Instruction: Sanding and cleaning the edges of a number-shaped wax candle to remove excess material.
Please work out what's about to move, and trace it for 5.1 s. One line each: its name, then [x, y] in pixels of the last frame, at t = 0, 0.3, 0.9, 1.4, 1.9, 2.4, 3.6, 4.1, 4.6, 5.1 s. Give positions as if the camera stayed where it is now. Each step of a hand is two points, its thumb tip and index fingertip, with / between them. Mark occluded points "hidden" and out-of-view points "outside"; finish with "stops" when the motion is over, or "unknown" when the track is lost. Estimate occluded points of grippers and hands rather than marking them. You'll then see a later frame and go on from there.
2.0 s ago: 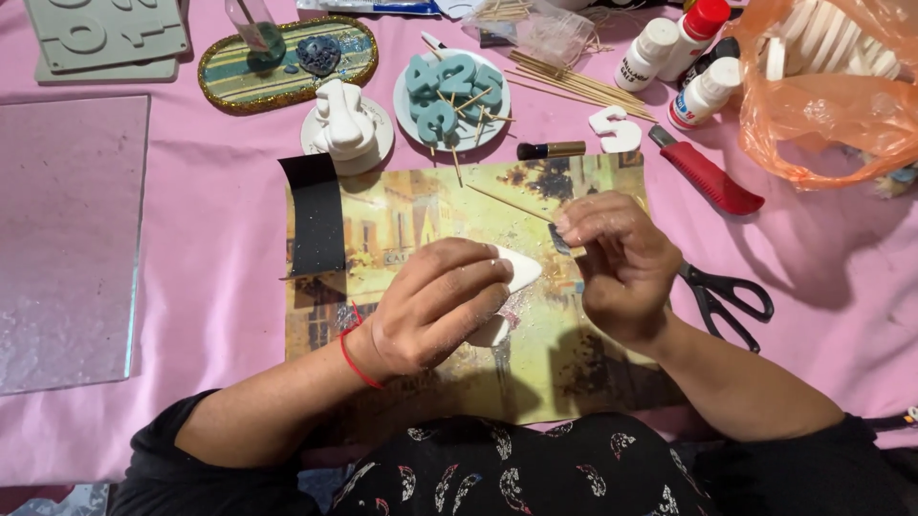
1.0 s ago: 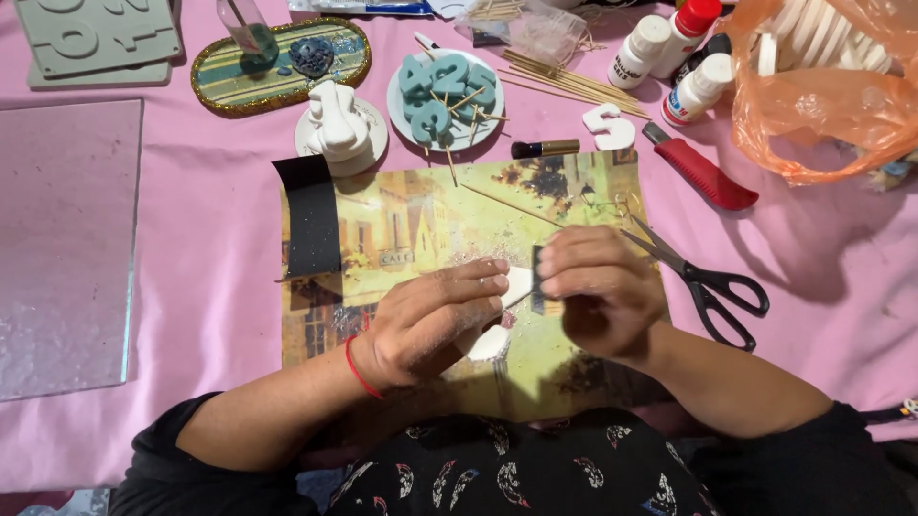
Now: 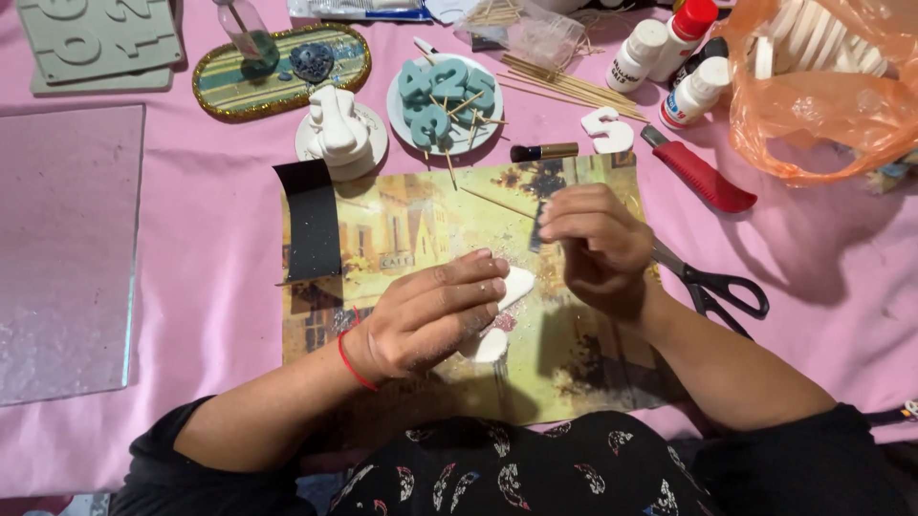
white number 2 wax candle: [499, 305] [497, 301] [497, 300] [499, 303] [485, 266] [487, 254] stops
small folded piece of sandpaper: [539, 226] [544, 226] [544, 244] [526, 215] [535, 243] [547, 238] [543, 244] [541, 209] [520, 238] [527, 241]
left hand: [486, 355]/[506, 307] [483, 342]/[500, 303] [507, 299]/[501, 299] [506, 307]/[507, 301] [490, 265]/[496, 265] [445, 255]/[459, 189] [487, 253]/[493, 236] [481, 244]/[490, 227] [484, 251]/[488, 230] [490, 252]/[492, 230]
right hand: [549, 219]/[541, 231] [551, 224]/[544, 234] [559, 242]/[548, 244] [546, 200]/[534, 213] [546, 233]/[542, 236] [556, 231]/[559, 234] [564, 231]/[551, 243] [556, 200]/[546, 209] [543, 241]/[532, 236] [537, 225]/[533, 236]

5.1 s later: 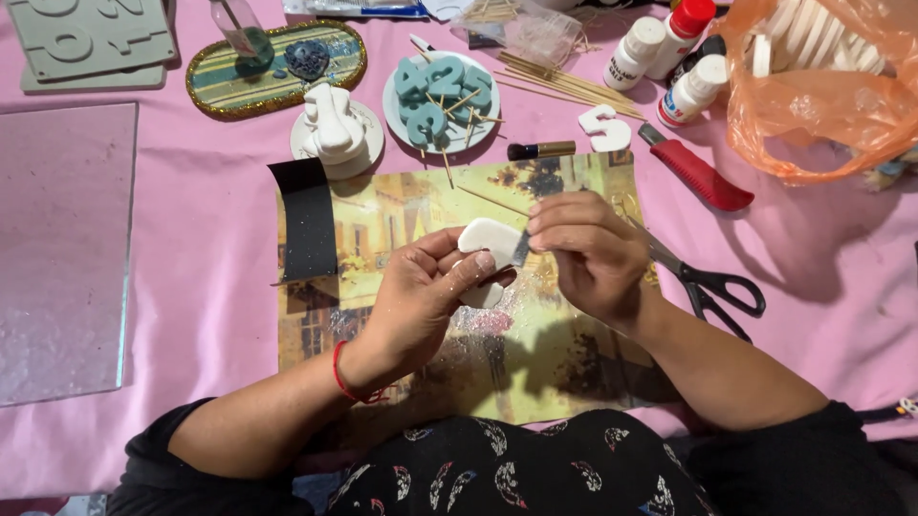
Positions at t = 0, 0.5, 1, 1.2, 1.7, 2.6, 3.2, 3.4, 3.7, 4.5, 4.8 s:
white number 2 wax candle: [488, 257] [487, 255] [492, 259] [491, 260] [479, 261] [506, 289] [509, 297] [507, 295] [505, 297] stops
small folded piece of sandpaper: [524, 245] [534, 231] [538, 204] [527, 212] [532, 211] [530, 236] [518, 252] [522, 262] [514, 257] [511, 254] [505, 262]
left hand: [487, 256]/[489, 234] [484, 253]/[486, 232] [491, 259]/[492, 237] [488, 260]/[491, 237] [483, 258]/[485, 223] [500, 288]/[484, 267] stops
right hand: [534, 229]/[530, 239] [554, 215]/[543, 224] [549, 192]/[540, 207] [538, 199]/[530, 210] [540, 211]/[540, 198] [542, 228]/[529, 242] [538, 242]/[519, 253] [540, 265]/[524, 277] [526, 261]/[514, 270] [536, 263]/[515, 270] [528, 254]/[508, 272]

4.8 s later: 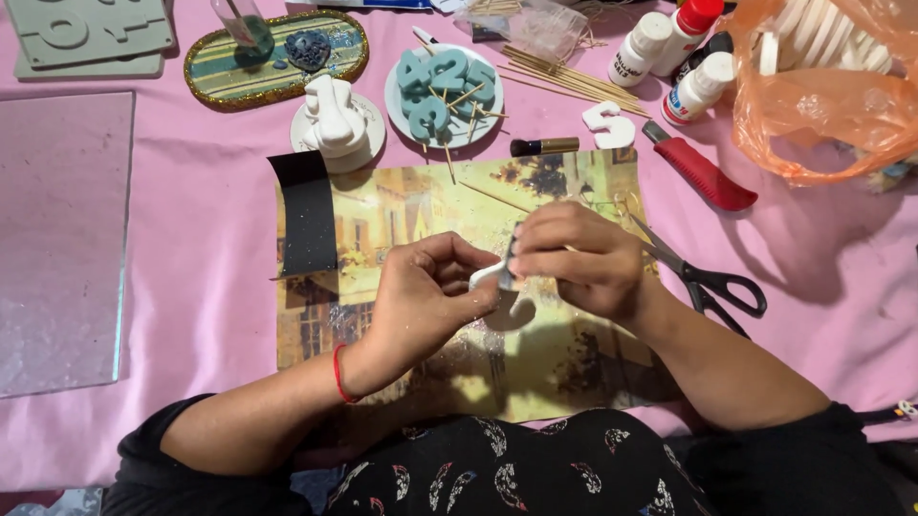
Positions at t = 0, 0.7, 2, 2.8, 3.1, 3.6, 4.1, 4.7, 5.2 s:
white number 2 wax candle: [502, 294] [512, 280] [509, 276] [494, 279] [491, 279] [488, 274] [487, 273] [491, 257] [509, 266]
small folded piece of sandpaper: [509, 259] [530, 241] [527, 214] [516, 257] [510, 251] [514, 235] [516, 239] [568, 170] [513, 240]
left hand: [500, 287]/[490, 262] [500, 269]/[495, 246] [500, 268]/[493, 248] [492, 248]/[500, 238] [488, 248]/[494, 242] [482, 247]/[488, 238] [480, 247]/[487, 238] [480, 232]/[487, 228] [500, 253]/[506, 242]
right hand: [532, 252]/[512, 270] [546, 257]/[533, 256] [547, 225]/[531, 222] [529, 267]/[515, 269] [517, 261]/[511, 260] [534, 232]/[511, 246] [520, 243]/[511, 249] [569, 168]/[569, 180] [532, 238]/[532, 242]

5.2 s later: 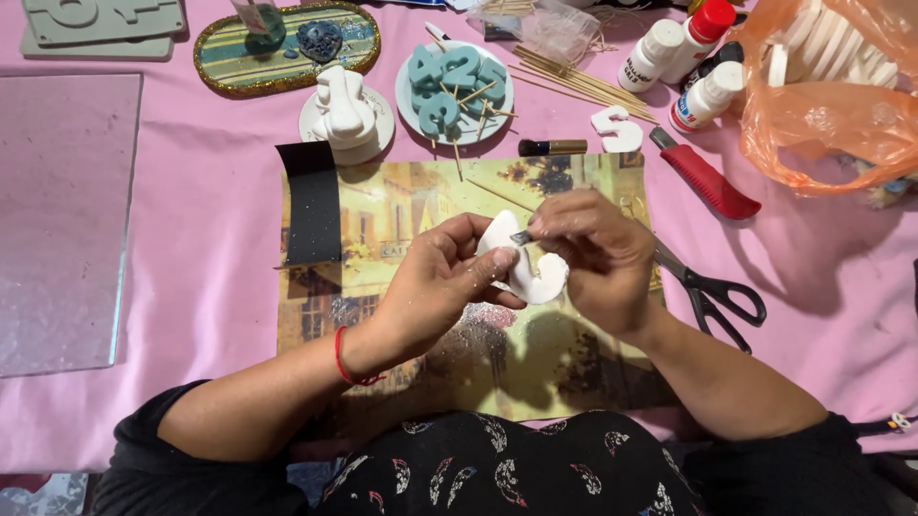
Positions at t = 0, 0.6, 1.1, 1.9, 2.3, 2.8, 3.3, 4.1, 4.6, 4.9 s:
white number 2 wax candle: [519, 262] [512, 255] [506, 251] [505, 248] [500, 245] [481, 282] [475, 275] [476, 293] [476, 304] [498, 290]
small folded piece of sandpaper: [524, 236] [517, 239] [520, 241] [520, 234] [525, 211] [511, 233] [507, 235] [520, 248] [528, 233] [530, 269]
left hand: [511, 249]/[516, 239] [499, 235]/[508, 237] [496, 232]/[502, 235] [494, 229]/[501, 232] [491, 233]/[491, 224] [497, 231]/[499, 220] [494, 237]/[499, 232] [513, 263]/[512, 232] [475, 219]/[494, 250] [482, 189]/[499, 250]
right hand: [542, 236]/[542, 240] [525, 246]/[522, 239] [529, 253]/[529, 244] [527, 253]/[528, 240] [532, 211]/[535, 201] [526, 231]/[518, 213] [518, 254]/[521, 241] [525, 243]/[528, 230] [536, 223]/[536, 218] [538, 254]/[534, 248]

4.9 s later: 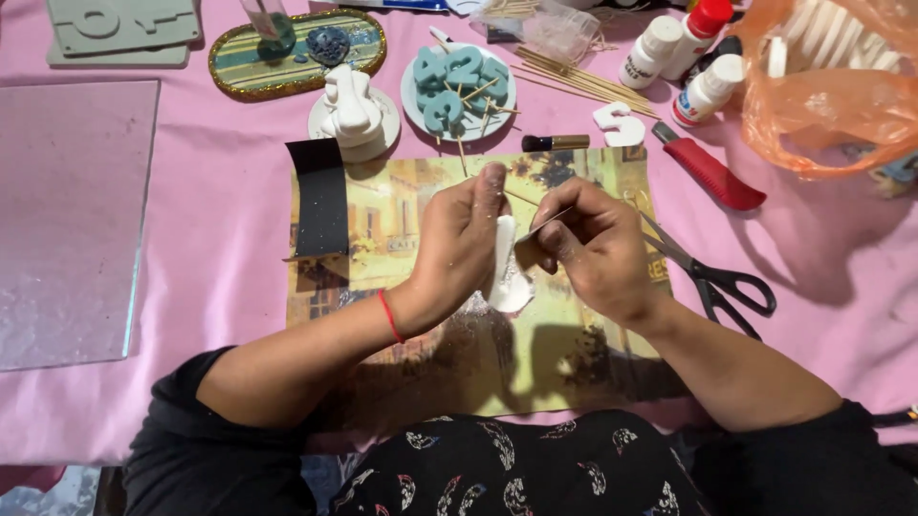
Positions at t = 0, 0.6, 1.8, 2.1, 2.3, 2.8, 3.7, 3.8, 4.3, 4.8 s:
white number 2 wax candle: [505, 265] [525, 255] [518, 259] [517, 261] [519, 259] [517, 258] [518, 262] [517, 261] [518, 255] [522, 251]
small folded piece of sandpaper: [536, 241] [534, 241] [544, 224] [538, 229] [543, 222] [536, 233] [522, 260] [536, 233] [584, 175] [586, 231]
left hand: [488, 164]/[506, 226] [520, 142]/[523, 210] [530, 158]/[533, 219] [528, 160]/[532, 220] [529, 160]/[530, 220] [533, 159]/[529, 221] [530, 160]/[529, 222] [533, 163]/[529, 223] [514, 146]/[517, 211] [514, 138]/[531, 196]
right hand: [543, 225]/[540, 222] [539, 245]/[555, 234] [537, 225]/[558, 228] [538, 234]/[553, 230] [541, 226]/[558, 222] [536, 233]/[552, 229] [520, 269]/[540, 264] [537, 234]/[548, 231] [585, 170]/[598, 176] [585, 220]/[580, 230]

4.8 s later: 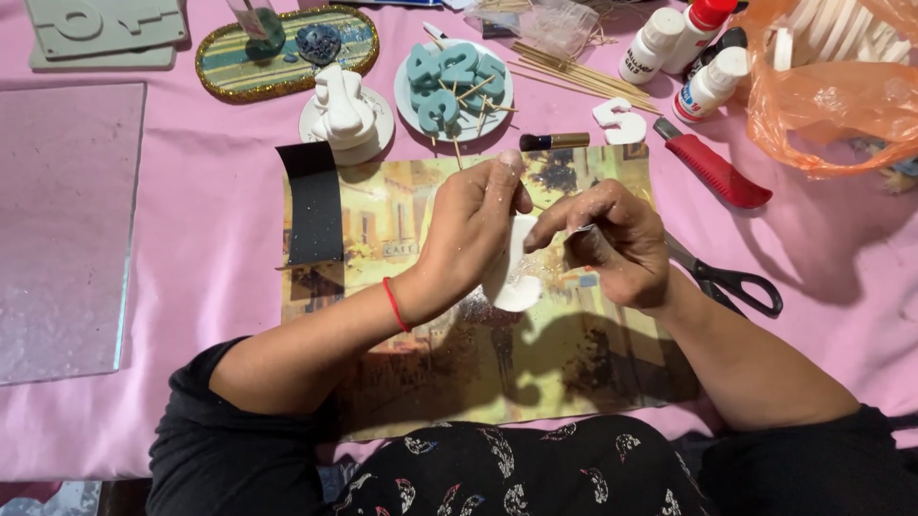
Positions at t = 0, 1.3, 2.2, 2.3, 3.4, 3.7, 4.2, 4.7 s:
white number 2 wax candle: [515, 265] [569, 206] [565, 201] [564, 200] [563, 201] [563, 199] [562, 195] [566, 191]
small folded piece of sandpaper: [579, 245] [594, 206] [585, 204] [597, 181] [585, 194] [587, 189] [594, 172] [625, 155]
left hand: [504, 150]/[523, 208] [555, 203]/[558, 241] [549, 196]/[552, 235] [548, 197]/[552, 237] [549, 197]/[549, 234] [548, 195]/[548, 235] [547, 192]/[547, 232] [544, 191]/[555, 224]
right hand: [578, 235]/[574, 244] [581, 204]/[610, 208] [578, 214]/[616, 213] [583, 201]/[628, 205] [577, 208]/[626, 208] [571, 203]/[623, 198] [577, 188]/[629, 187] [638, 154]/[657, 151]

